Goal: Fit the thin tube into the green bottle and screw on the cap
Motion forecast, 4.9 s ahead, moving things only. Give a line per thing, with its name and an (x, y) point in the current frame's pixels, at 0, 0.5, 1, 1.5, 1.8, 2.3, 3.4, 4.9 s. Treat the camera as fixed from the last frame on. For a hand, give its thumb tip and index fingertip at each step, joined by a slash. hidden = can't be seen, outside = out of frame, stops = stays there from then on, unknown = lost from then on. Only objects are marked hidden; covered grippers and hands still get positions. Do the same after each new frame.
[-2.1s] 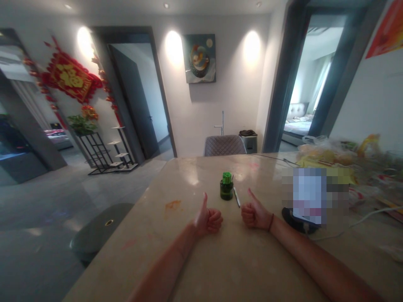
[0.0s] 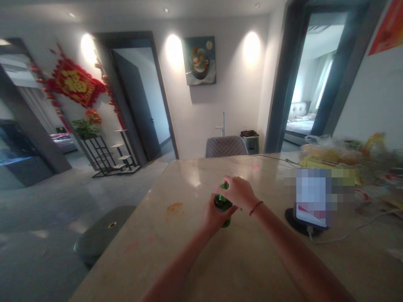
dark green bottle: (224, 211) (225, 214) (221, 213) (221, 212) (221, 212) (221, 212) (220, 211) (214, 207)
shiny green cap: (225, 187) (226, 192) (226, 198) (227, 198) (227, 198) (227, 199) (226, 199) hidden
left hand: (235, 208)/(224, 198) (234, 208)/(226, 206) (233, 213)/(224, 206) (234, 215)/(224, 207) (234, 214)/(224, 205) (234, 216)/(223, 206) (232, 215)/(222, 205) (224, 202)/(215, 199)
right hand: (215, 187)/(224, 187) (218, 191)/(223, 191) (227, 193)/(230, 194) (228, 202)/(225, 188) (229, 202)/(225, 188) (229, 198)/(227, 189) (230, 200)/(226, 194) unknown

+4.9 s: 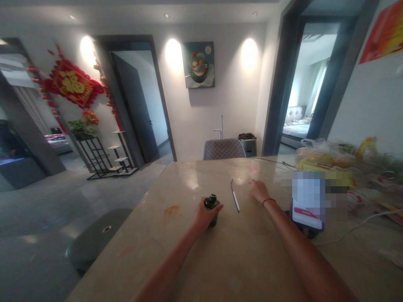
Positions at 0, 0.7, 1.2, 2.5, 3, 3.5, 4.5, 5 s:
dark green bottle: (212, 211) (211, 208) (211, 208) (210, 206) (213, 204) (216, 191) stops
shiny green cap: hidden (234, 186) (245, 186) (248, 190) stops
thin white tube: (236, 200) (236, 200) (236, 200) (236, 200) (236, 200) (236, 200) (236, 200) (231, 188)
left hand: (221, 205)/(213, 202) (216, 203)/(210, 199) (216, 204)/(210, 198) (216, 207)/(210, 198) (193, 196)/(197, 198) (194, 196)/(198, 201) stops

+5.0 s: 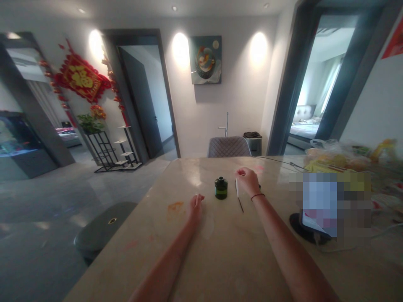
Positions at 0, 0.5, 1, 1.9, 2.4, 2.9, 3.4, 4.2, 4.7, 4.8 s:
thin white tube: (237, 186) (222, 175) (221, 178) (221, 178) hidden hidden hidden hidden hidden hidden
thin dark stick: (239, 198) (239, 198) (239, 198) (236, 201) (237, 197) (237, 198) (238, 176) (236, 163) (225, 175) (225, 175)
right hand: (237, 173)/(237, 174) (226, 169)/(224, 168) (230, 172)/(229, 172) (235, 196)/(235, 192) (235, 198)/(237, 194) (235, 196)/(234, 194) (239, 171)/(238, 169) (235, 163)/(237, 159) (224, 176)/(225, 177) (224, 176)/(224, 178)

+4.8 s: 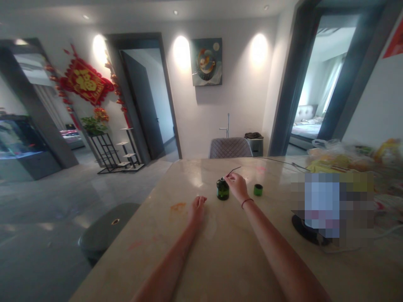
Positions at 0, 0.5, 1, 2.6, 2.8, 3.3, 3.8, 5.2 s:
dark green bottle: (223, 190) (223, 190) (223, 190) (223, 190) (223, 190) (223, 190) (223, 190) (222, 208)
shiny green cap: (258, 190) (258, 190) (258, 190) (258, 190) (258, 190) (240, 181) (224, 173) (220, 192)
thin dark stick: (227, 176) (225, 176) (225, 176) hidden (248, 194) stops
left hand: (202, 197)/(207, 201) (202, 196)/(199, 191) (211, 212)/(222, 198) (218, 208)/(216, 216) (217, 207)/(215, 216) (217, 208)/(215, 216) (217, 208)/(215, 216) (224, 217)/(217, 207)
right hand: (226, 177)/(226, 179) (233, 183)/(232, 185) (250, 207)/(232, 199) unknown

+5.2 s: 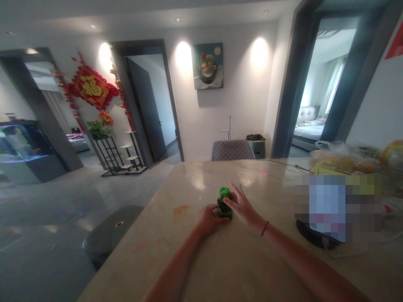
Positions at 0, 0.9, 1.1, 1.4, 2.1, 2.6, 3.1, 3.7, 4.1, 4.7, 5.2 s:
dark green bottle: (225, 210) (225, 209) (225, 208) (225, 208) (224, 209) (224, 208) (224, 208) (223, 209) (226, 203) stops
shiny green cap: (224, 194) (225, 194) (225, 194) (225, 194) (225, 194) (225, 194) (225, 194) (225, 194) (226, 188) stops
left hand: (228, 220)/(220, 209) (228, 220)/(219, 209) (228, 219)/(219, 210) (228, 220)/(219, 209) (228, 220)/(219, 209) (228, 218)/(219, 208) (228, 218)/(219, 208) (228, 217)/(219, 209) (225, 216)/(222, 204) (220, 213)/(221, 207) (220, 207)/(219, 207)
right hand: (226, 200)/(227, 182) (238, 194)/(236, 185) (238, 194)/(235, 185) (237, 194)/(233, 186) (226, 201)/(227, 190) (224, 201)/(225, 192) (224, 201)/(225, 192) (222, 205)/(224, 192) (227, 204)/(230, 188) (226, 205)/(230, 192) (227, 202)/(233, 188)

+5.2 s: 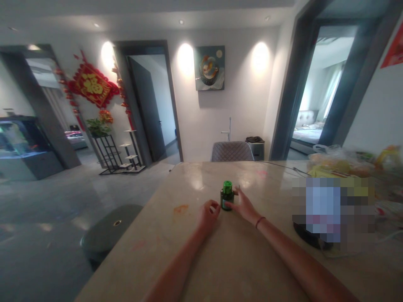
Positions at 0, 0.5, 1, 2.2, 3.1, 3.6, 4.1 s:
dark green bottle: (227, 200) (227, 200) (227, 200) (221, 211) (225, 212) (224, 211) (222, 209)
shiny green cap: (227, 186) (227, 186) (227, 186) (225, 195) (230, 200) (230, 200) (254, 187)
left hand: (219, 207)/(218, 208) (213, 200)/(216, 225) (211, 205)/(205, 194) (230, 213)/(221, 203) (230, 217)/(224, 204) (229, 216)/(223, 204) (230, 213)/(221, 202)
right hand: (226, 202)/(233, 189) (254, 202)/(262, 227) (236, 188)/(238, 182) (219, 198)/(220, 195) (226, 202)/(230, 189) (231, 208)/(226, 200) (253, 190)/(255, 183)

